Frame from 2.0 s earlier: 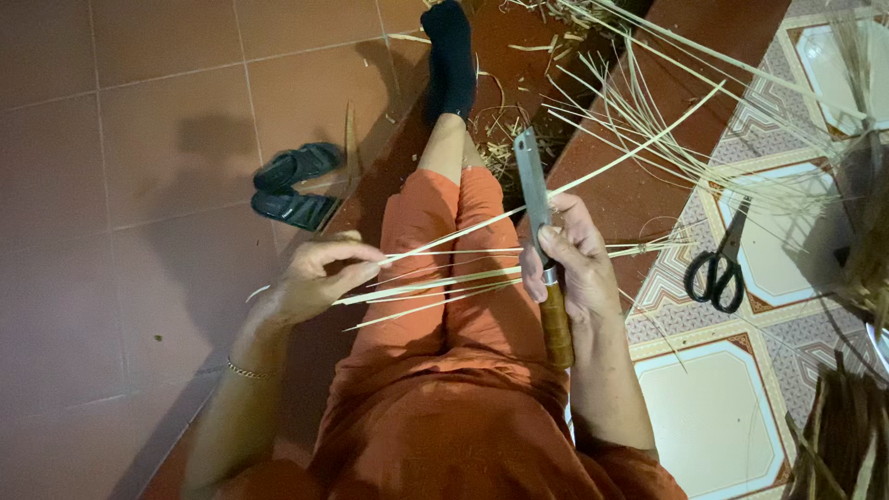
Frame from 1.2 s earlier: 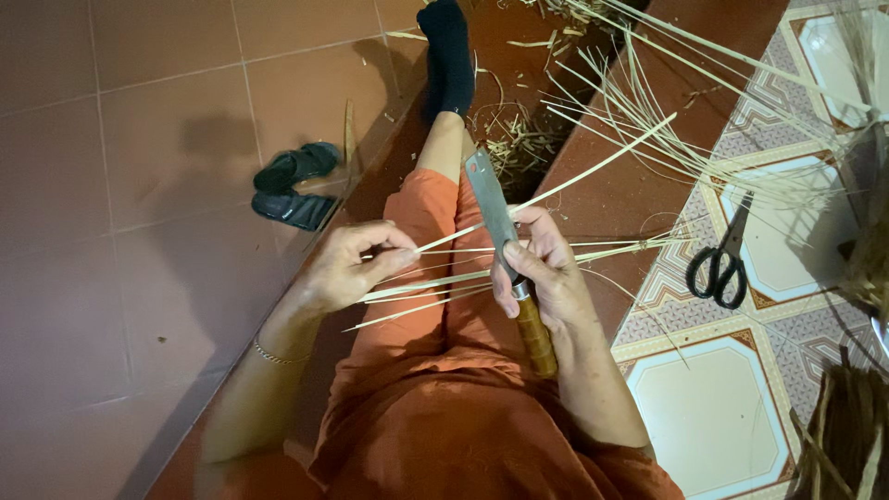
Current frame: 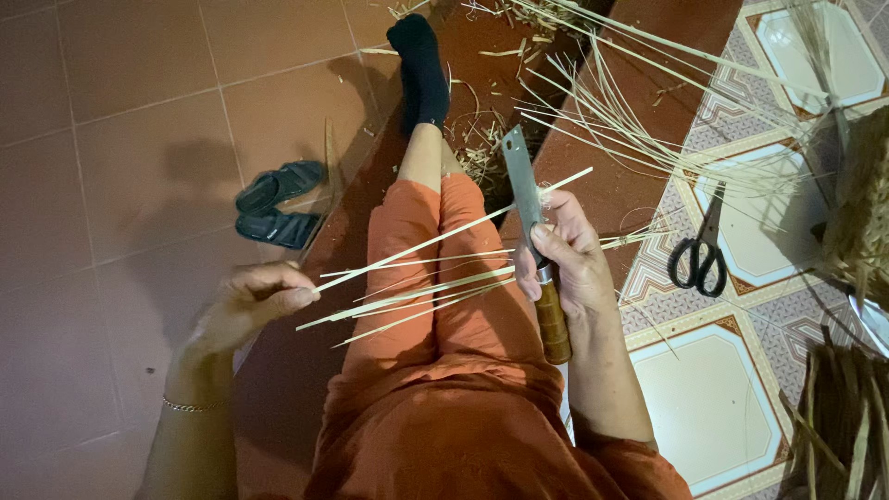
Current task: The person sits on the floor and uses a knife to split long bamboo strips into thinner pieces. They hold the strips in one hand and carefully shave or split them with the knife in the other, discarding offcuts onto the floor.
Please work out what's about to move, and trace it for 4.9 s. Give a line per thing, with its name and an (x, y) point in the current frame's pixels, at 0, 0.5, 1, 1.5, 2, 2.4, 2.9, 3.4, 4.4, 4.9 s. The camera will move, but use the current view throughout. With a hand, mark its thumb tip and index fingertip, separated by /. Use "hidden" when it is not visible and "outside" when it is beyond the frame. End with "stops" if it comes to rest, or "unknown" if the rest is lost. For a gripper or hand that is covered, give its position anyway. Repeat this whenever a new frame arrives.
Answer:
knife with wooden handle: (536, 243) (558, 228) (577, 230) (495, 270) (522, 255) (455, 294) (489, 272) (533, 251) (614, 238) (529, 262)
long bamboo strip: (403, 253) (386, 250) (359, 206) (325, 247) (439, 217) (448, 245) (464, 232) (484, 228) (427, 244) (477, 182)
left hand: (310, 296)/(316, 297) (292, 288)/(299, 290) (321, 246)/(324, 237) (407, 246)/(414, 222) (395, 244)/(398, 237) (415, 265)/(418, 270) (397, 275)/(404, 279) (349, 292)/(358, 292) (277, 316)/(291, 312) (331, 258)/(338, 259)
right hand: (538, 228)/(536, 205) (561, 205)/(559, 182) (583, 204)/(575, 188) (494, 243)/(471, 206) (528, 235)/(512, 184) (445, 275)/(436, 263) (486, 248)/(473, 228) (534, 231)/(530, 214) (619, 211)/(618, 199) (529, 244)/(512, 200)

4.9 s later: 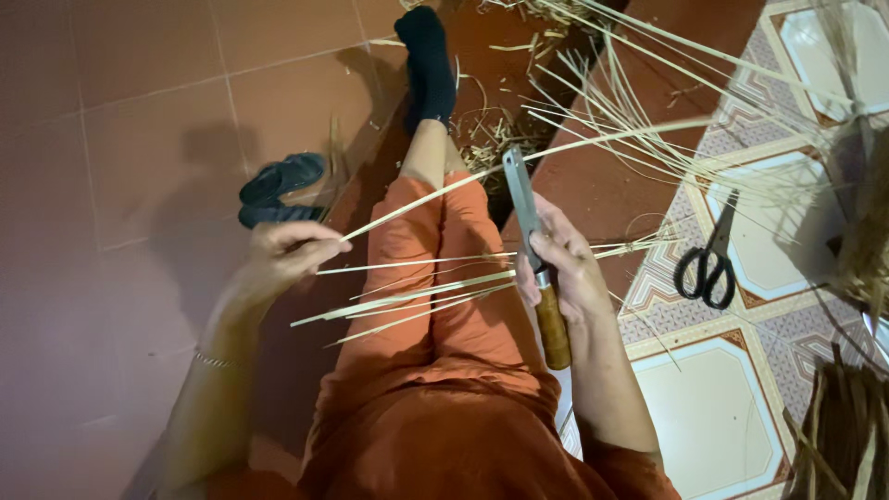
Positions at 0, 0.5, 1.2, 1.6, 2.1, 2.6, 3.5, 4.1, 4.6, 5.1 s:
knife with wooden handle: (536, 256) (538, 244) (494, 262) (570, 244) (479, 262) (477, 266) (516, 281) (510, 207) (561, 199) (631, 200)
long bamboo strip: (486, 174) (479, 196) (278, 194) (399, 185) (563, 116) (565, 136) (396, 141) (540, 80) (511, 72) (598, 145)
thin bamboo sliver: hidden hidden hidden hidden hidden hidden hidden (454, 236) (459, 229) (277, 73)
left hand: (338, 247)/(344, 248) (332, 227)/(335, 213) (401, 183)/(420, 177) (401, 182)/(399, 156) (443, 229)/(453, 220) (435, 227)/(438, 228) (397, 176)/(400, 175) (453, 199)/(453, 193) (385, 164)/(387, 161) (267, 141)/(265, 139)
right hand: (537, 237)/(520, 193) (540, 224)/(523, 181) (494, 240)/(487, 192) (580, 215)/(572, 178) (471, 244)/(466, 211) (465, 247)/(463, 223) (516, 248)/(493, 187) (472, 199)/(486, 172) (543, 180)/(551, 178) (610, 186)/(616, 176)

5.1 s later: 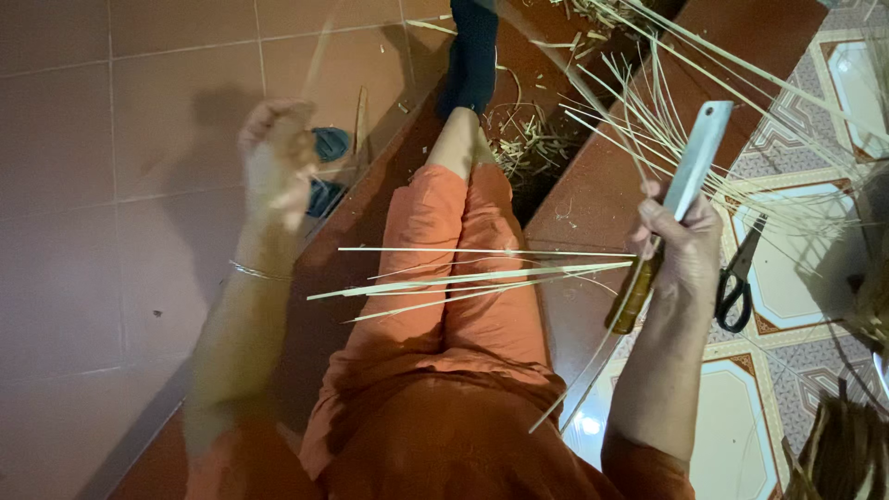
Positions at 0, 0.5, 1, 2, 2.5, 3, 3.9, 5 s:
knife with wooden handle: (667, 219) (643, 212) (635, 225) (537, 277) (590, 258) (641, 263) (703, 270) (712, 373)
long bamboo strip: (639, 160) (650, 161) (628, 203) (569, 211) (573, 207) (523, 218) (633, 214) (685, 225)
left hand: (303, 117)/(301, 115) (386, 180)/(363, 132) (462, 266)/(469, 266) (396, 259)/(399, 259) (303, 264)/(307, 266) (254, 258)/(256, 257) (373, 249)/(365, 220) (598, 182)/(613, 190)
right hand: (646, 202)/(654, 193) (632, 183)/(642, 172) (659, 194)/(642, 207) (536, 249)/(525, 225) (599, 234)/(597, 206) (654, 237)/(652, 213) (722, 247)/(725, 236) (746, 355)/(731, 342)

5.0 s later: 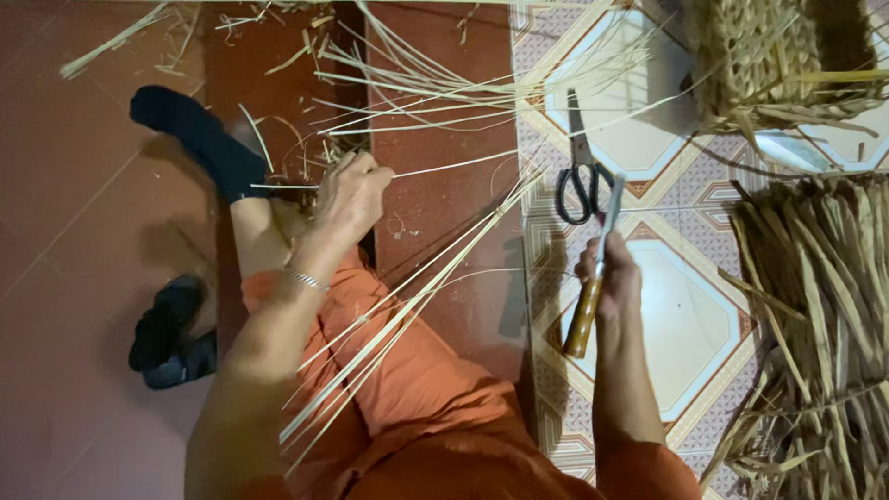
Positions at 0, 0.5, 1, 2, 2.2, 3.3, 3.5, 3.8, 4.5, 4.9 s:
knife with wooden handle: (599, 265) (582, 253) (530, 299) (461, 418) (438, 438) outside outside outside outside outside
long bamboo strip: (479, 160) (497, 108) hidden hidden hidden hidden hidden hidden hidden hidden
long bamboo strip: hidden hidden hidden hidden (329, 449) (288, 400) (306, 401) (269, 393) (288, 414) (282, 426)
bundle of bamboo strips: (417, 303) (417, 303) (425, 315) (365, 378) (342, 434) outside stops
left hand: (371, 181)/(392, 176) (429, 130)/(448, 85) (401, 308)/(393, 311) (309, 452)/(314, 431) outside/(281, 495) outside/(299, 499) outside outside outside outside
right hand: (614, 232)/(600, 224) (591, 227)/(577, 210) (529, 268)/(520, 268) (447, 379)/(410, 331) (424, 401)/(384, 345) outside outside/(281, 490) outside/(268, 490) outside outside

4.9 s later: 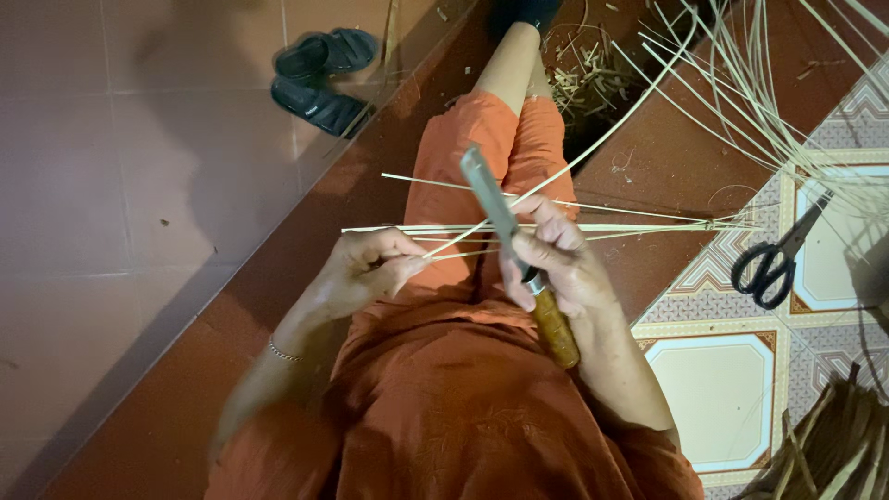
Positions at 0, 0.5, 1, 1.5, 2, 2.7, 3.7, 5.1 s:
knife with wooden handle: (521, 258) (552, 241) (600, 212) (511, 232) (506, 247) (523, 245) (615, 205) (614, 180)
long bamboo strip: (590, 150) (582, 159) (601, 146) (538, 165) (497, 201) (477, 210) (443, 206) (626, 124)
left hand: (415, 261)/(421, 262) (383, 268)/(386, 272) (309, 270)/(316, 271) (418, 243)/(421, 212) (425, 231)/(426, 229) (370, 257)/(370, 252) (275, 267)/(280, 267) (394, 241)/(400, 239)
right hand: (522, 237)/(509, 216) (555, 216)/(544, 194) (614, 187)/(599, 157) (515, 212)/(509, 183) (509, 229)/(500, 204) (526, 223)/(519, 202) (627, 181)/(620, 158) (621, 156)/(620, 130)

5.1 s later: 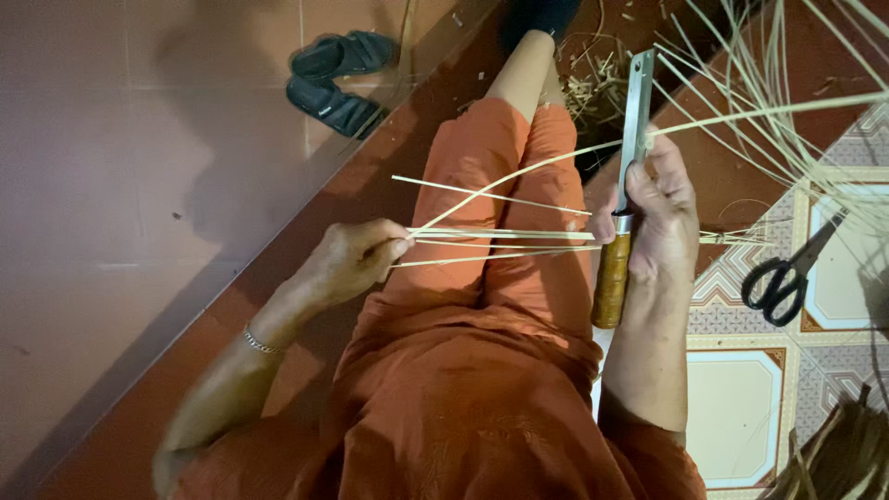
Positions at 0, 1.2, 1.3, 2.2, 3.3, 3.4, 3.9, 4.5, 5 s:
knife with wooden handle: (626, 190) (481, 278) (481, 278) (511, 248) (485, 258) (491, 260) (507, 267) (589, 224) (553, 226)
long bamboo strip: (639, 136) (642, 123) (636, 124) (639, 132) (657, 144) (657, 160) (639, 141) (635, 153) (639, 151)
left hand: (405, 245)/(410, 244) (443, 257)/(458, 263) (443, 256)/(457, 265) (424, 263)/(432, 278) (449, 241)/(449, 236) (439, 246)/(443, 251) (431, 256)/(435, 270) (396, 276)/(401, 293) (434, 233)/(434, 227)
right hand: (634, 167)/(633, 141) (479, 260)/(472, 245) (479, 261)/(471, 245) (506, 229)/(503, 220) (479, 233)/(477, 224) (481, 234)/(477, 224) (501, 241)/(487, 225) (587, 198)/(573, 185) (556, 202)/(554, 182)

